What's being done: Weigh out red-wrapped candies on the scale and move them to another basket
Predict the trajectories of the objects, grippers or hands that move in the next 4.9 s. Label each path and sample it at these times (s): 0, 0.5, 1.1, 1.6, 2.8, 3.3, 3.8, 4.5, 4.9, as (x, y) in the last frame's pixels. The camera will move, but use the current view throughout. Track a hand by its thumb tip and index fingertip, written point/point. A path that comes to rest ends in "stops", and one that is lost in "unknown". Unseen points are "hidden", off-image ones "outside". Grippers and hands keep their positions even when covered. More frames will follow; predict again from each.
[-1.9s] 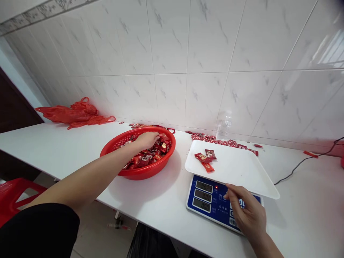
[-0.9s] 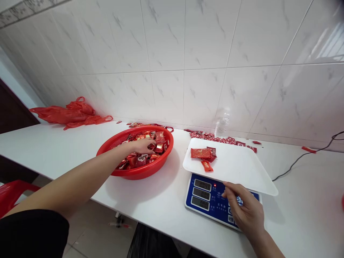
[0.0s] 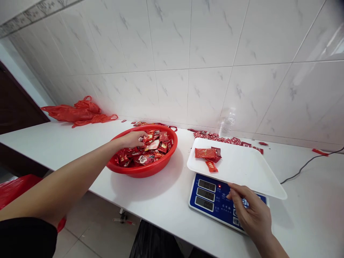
red packet with gold print: (205, 153) (205, 153) (205, 153) (218, 154) (215, 159) stops
red and silver candy: (142, 138) (160, 133) (198, 144) hidden (210, 147) stops
small orange-red candy: hidden hidden hidden hidden hidden hidden (144, 139) (172, 135) (203, 153)
left hand: (144, 145)/(148, 138) (167, 136)/(168, 130) (199, 147)/(200, 143) (215, 150)/(212, 143) unknown

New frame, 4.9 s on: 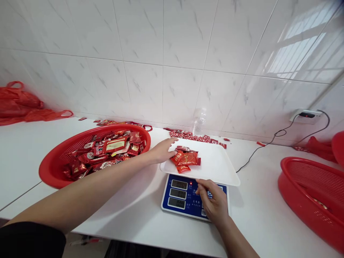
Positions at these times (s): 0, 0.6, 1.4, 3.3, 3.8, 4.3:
small orange-red candy: (177, 156) hidden hidden (172, 162) stops
left hand: (177, 153)/(180, 142) (184, 167)/(185, 160) (193, 168)/(198, 153) unknown
right hand: (201, 187)/(196, 182) (201, 187)/(196, 182) (201, 185)/(196, 180) (199, 187)/(194, 181) (201, 187)/(195, 181) (212, 178)/(208, 172)

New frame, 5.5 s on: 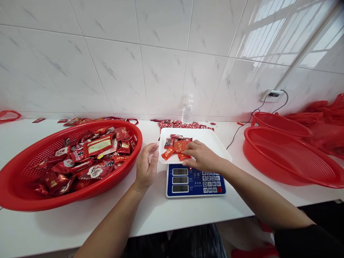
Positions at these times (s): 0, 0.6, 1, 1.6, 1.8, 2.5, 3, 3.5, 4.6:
small orange-red candy: (184, 156) (187, 140) (169, 157) (155, 150) (156, 151) (156, 152) (155, 151) (155, 152) (159, 155)
red packet with gold print: (181, 145) (181, 145) (181, 145) (182, 147) (183, 147) (256, 129) hidden hidden hidden
left hand: (157, 153)/(156, 145) (163, 156)/(164, 151) (170, 162)/(170, 157) (152, 151)/(154, 156) (153, 151)/(155, 156) (155, 152)/(158, 155) (155, 152)/(156, 155) (154, 153)/(156, 156) (157, 156)/(161, 155)
right hand: (183, 163)/(182, 157) (187, 143)/(184, 146) (171, 161)/(163, 152) (182, 157)/(178, 142) (186, 150)/(181, 144) (257, 133)/(258, 135) (210, 137)/(211, 130) (162, 158)/(160, 144) (248, 128)/(250, 125)

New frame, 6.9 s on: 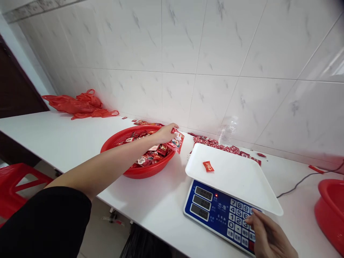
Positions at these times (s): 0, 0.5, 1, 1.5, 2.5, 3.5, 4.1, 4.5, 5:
red packet with white cartoon: (175, 141) (201, 160) (207, 153) stops
red packet with black label: hidden hidden hidden hidden hidden (163, 136) (209, 166) (205, 170) (205, 170)
red floral packet: hidden hidden hidden hidden hidden hidden (217, 163) (221, 157) (230, 171)
left hand: (175, 136)/(178, 129) (195, 155)/(198, 152) (160, 144)/(159, 138) (157, 148)/(157, 142) (149, 146)/(148, 139) (168, 134)/(169, 131) (215, 172)/(219, 163) (224, 164)/(222, 154) (182, 144)/(181, 139)
right hand: (255, 219)/(252, 215) (255, 218)/(251, 213) (253, 218)/(250, 214) (252, 218)/(249, 214) (251, 217)/(248, 214) (249, 217)/(247, 210) (250, 214)/(246, 206) (249, 214)/(245, 205) (251, 214)/(248, 206)

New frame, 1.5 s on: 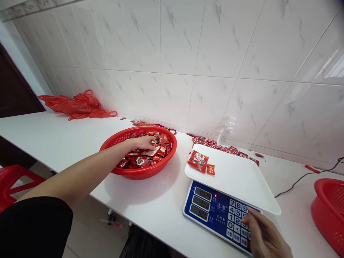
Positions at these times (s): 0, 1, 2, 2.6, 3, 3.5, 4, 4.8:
red packet with black label: hidden hidden (162, 136) (207, 166) (203, 171) stops
red floral packet: hidden hidden hidden (216, 164) (220, 158) (229, 171) stops
left hand: (156, 149)/(156, 142) (148, 147)/(147, 140) (167, 135)/(168, 132) (214, 172)/(218, 164) (223, 164)/(221, 154) (181, 145)/(180, 139) (155, 149)/(150, 147) (169, 141)/(170, 139)
right hand: (251, 218)/(248, 214) (250, 217)/(247, 213) (248, 216)/(246, 210) (249, 213)/(245, 206) (248, 213)/(244, 205) (250, 214)/(247, 206) (249, 214)/(246, 206) (249, 215)/(247, 209)

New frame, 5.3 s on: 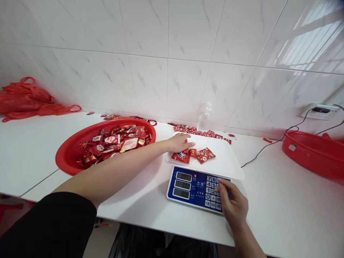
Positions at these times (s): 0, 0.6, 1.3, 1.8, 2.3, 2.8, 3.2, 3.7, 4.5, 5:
left hand: (195, 144)/(192, 138) (204, 153)/(202, 151) (139, 136)/(142, 130) (127, 147)/(132, 142) (115, 153)/(116, 154) (111, 138)/(111, 134) (107, 143)/(104, 144) (109, 141)/(105, 141) (108, 136)/(108, 136) (127, 137)/(128, 133)

